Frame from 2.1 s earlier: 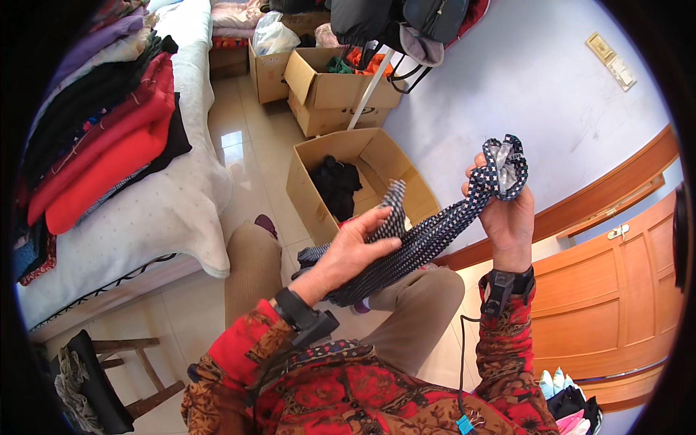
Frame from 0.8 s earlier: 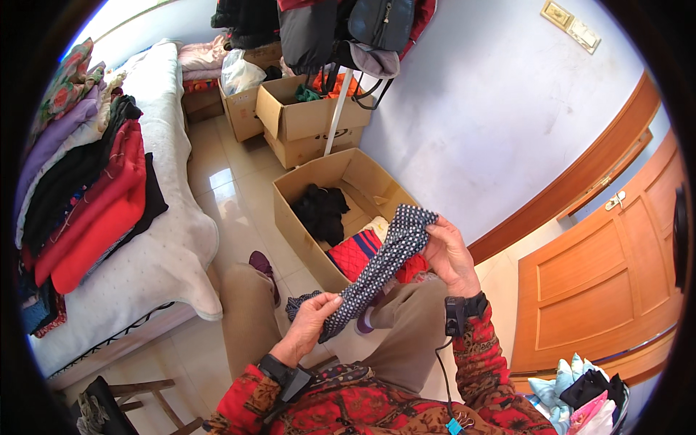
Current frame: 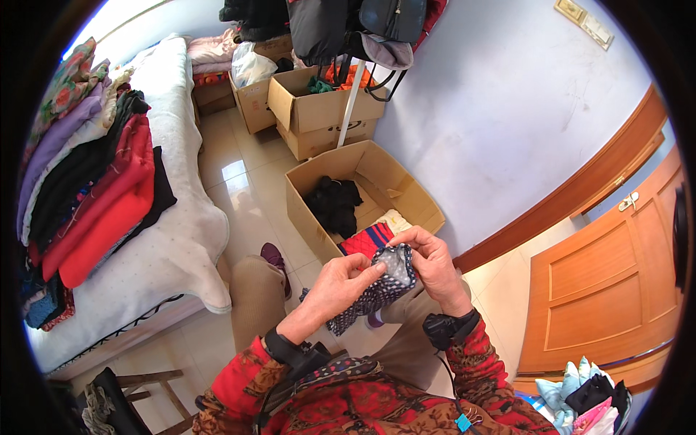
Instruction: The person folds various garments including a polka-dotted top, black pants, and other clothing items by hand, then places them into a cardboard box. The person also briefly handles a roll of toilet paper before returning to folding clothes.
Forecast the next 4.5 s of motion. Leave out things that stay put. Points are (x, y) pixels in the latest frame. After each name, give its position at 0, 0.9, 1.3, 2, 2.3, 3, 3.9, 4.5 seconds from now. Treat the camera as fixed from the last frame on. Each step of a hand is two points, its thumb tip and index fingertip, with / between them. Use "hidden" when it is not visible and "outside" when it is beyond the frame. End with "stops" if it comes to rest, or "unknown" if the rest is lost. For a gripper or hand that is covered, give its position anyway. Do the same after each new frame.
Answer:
left hand: (376, 268)/(373, 277) (360, 243)/(352, 255) (371, 239)/(365, 253) (372, 238)/(369, 254) (377, 288)/(373, 274) (374, 253)/(389, 254) (348, 247)/(365, 237) (323, 249)/(342, 263)
right hand: (403, 247)/(395, 241) (425, 252)/(408, 240) (400, 278)/(394, 270) (387, 285)/(379, 278) (399, 277)/(393, 272) (385, 250)/(383, 244) (386, 266)/(386, 258) (399, 283)/(400, 275)

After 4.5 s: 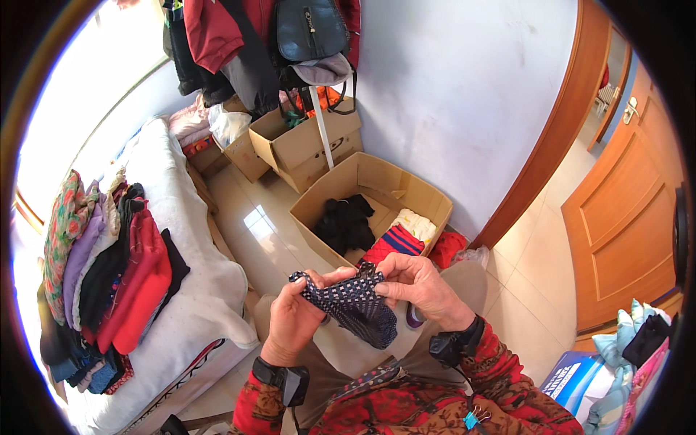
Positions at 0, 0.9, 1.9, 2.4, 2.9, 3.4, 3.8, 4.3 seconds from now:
navy polka-dotted garment: (355, 304) (311, 264) (244, 192) (243, 199) (238, 187) (238, 196) (269, 207) (357, 338)
left hand: (300, 278)/(319, 286) (231, 191)/(260, 190) unknown
right hand: (379, 290)/(379, 281) (349, 199)/(346, 196) outside outside outside (320, 55)/(305, 78) (365, 323)/(345, 321) (422, 368)/(404, 364)

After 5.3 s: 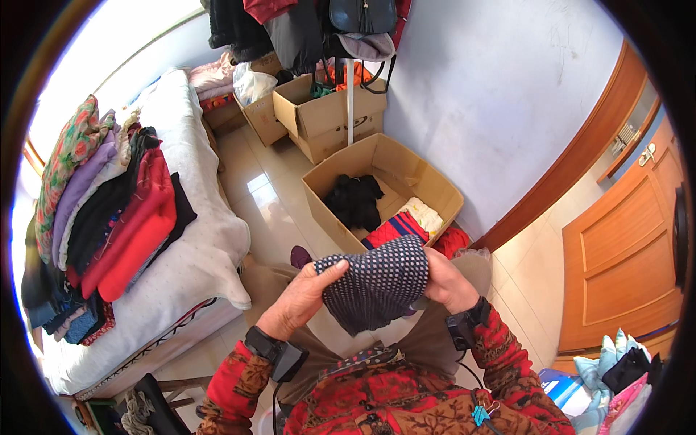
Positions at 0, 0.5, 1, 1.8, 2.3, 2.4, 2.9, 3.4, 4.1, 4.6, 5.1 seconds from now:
navy polka-dotted garment: (373, 283) (358, 276) (362, 275) (352, 268) (355, 265) (358, 266) (361, 223) (361, 182) (355, 203) (351, 146) (377, 136)
left hand: (343, 264)/(358, 266) (323, 247)/(340, 248) (325, 242)/(343, 244) (312, 235)/(334, 237) (314, 230)/(336, 231) (315, 228)/(335, 231) (305, 164)/(315, 165) (308, 128)/(318, 125) (306, 142)/(312, 147) (294, 80)/(283, 78) (345, 77)/(347, 84)
right hand: (410, 244)/(391, 247) (413, 241)/(399, 242) (414, 254)/(399, 251) (405, 250)/(396, 249) (400, 252)/(390, 251) (407, 243)/(399, 239) (417, 162)/(407, 164) (426, 110)/(412, 112) (410, 131)/(400, 145) (417, 70)/(411, 83) (419, 75)/(416, 81)

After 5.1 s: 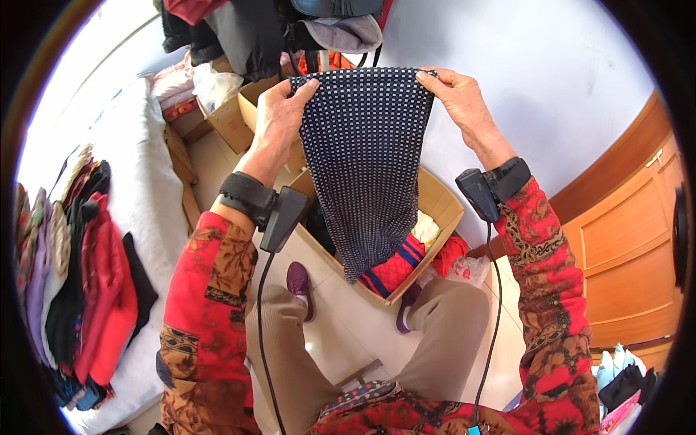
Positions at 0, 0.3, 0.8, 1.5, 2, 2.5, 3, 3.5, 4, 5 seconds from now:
navy polka-dotted garment: (364, 161) (363, 139) (396, 219) (389, 230) (383, 232) (381, 229) (385, 222) (385, 250) (382, 249) (396, 271)
left hand: (314, 82)/(319, 91) (330, 107)/(335, 112) (406, 262)/(398, 267) (364, 226)/(356, 230) (394, 277)/(381, 263) (378, 253)/(375, 253) (380, 257)/(381, 254) (365, 268)/(360, 267) (385, 282)/(369, 270) (386, 275)/(372, 262)
right hand: (420, 74)/(415, 81) (416, 96)/(410, 103) (442, 221)/(445, 230) (396, 205)/(400, 207) (413, 254)/(406, 242) (413, 253)/(402, 238) (425, 232)/(415, 227) (404, 246)/(403, 242) (389, 246)/(403, 242) (406, 256)/(412, 252)

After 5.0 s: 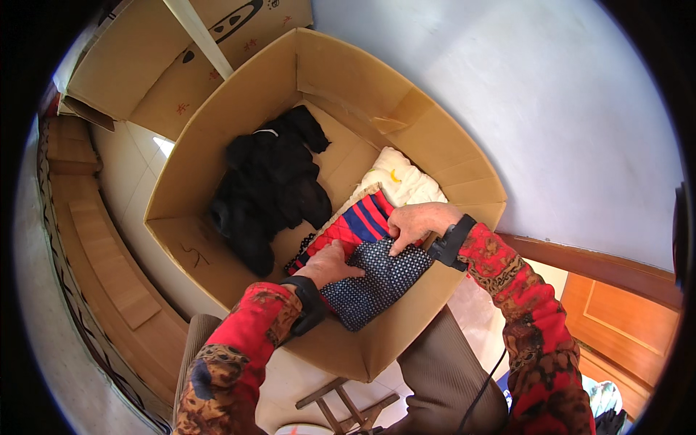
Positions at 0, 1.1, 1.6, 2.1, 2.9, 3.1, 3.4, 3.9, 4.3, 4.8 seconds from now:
black garment: (268, 185) (268, 185) (285, 184) (314, 229) (299, 237) (291, 237) (310, 239) (280, 247) (293, 247) (335, 239)
left hand: (361, 276)/(338, 247) (322, 210)/(312, 177) (272, 191)/(270, 168) (268, 252)/(264, 227) (296, 222)/(316, 195) (296, 220)/(301, 207) (288, 255)/(280, 242) (289, 276)/(285, 267) (299, 277)/(297, 257) (375, 279)/(354, 246)
right hand: (393, 254)/(400, 238) (453, 203)/(457, 198) stops

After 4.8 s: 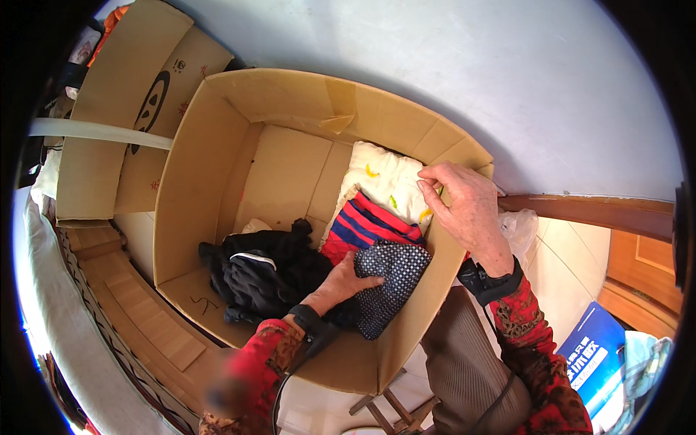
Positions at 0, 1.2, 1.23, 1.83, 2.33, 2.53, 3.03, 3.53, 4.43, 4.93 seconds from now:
navy polka-dotted garment: (388, 282) (284, 167) (280, 166) (279, 163) (279, 165) (297, 175) (290, 178) stops
black garment: (274, 275) (274, 275) (274, 275) (274, 275) (274, 275) (274, 275) (274, 275) (265, 286) hidden hidden
left hand: (383, 283)/(360, 251) (286, 180)/(270, 160) (276, 168)/(256, 148) (274, 175)/(250, 163) (309, 180)/(296, 179) (299, 193)/(283, 190) (283, 200)/(274, 192) (275, 320)/(268, 288) outside/(218, 429) unknown
right hand: (425, 185)/(432, 178) (427, 186)/(432, 180) (428, 186)/(431, 180) (430, 190)/(433, 183) (430, 189)/(433, 182) (430, 188)/(433, 181) (430, 188)/(434, 182) (430, 184)/(432, 176) (385, 254)/(380, 240) outside

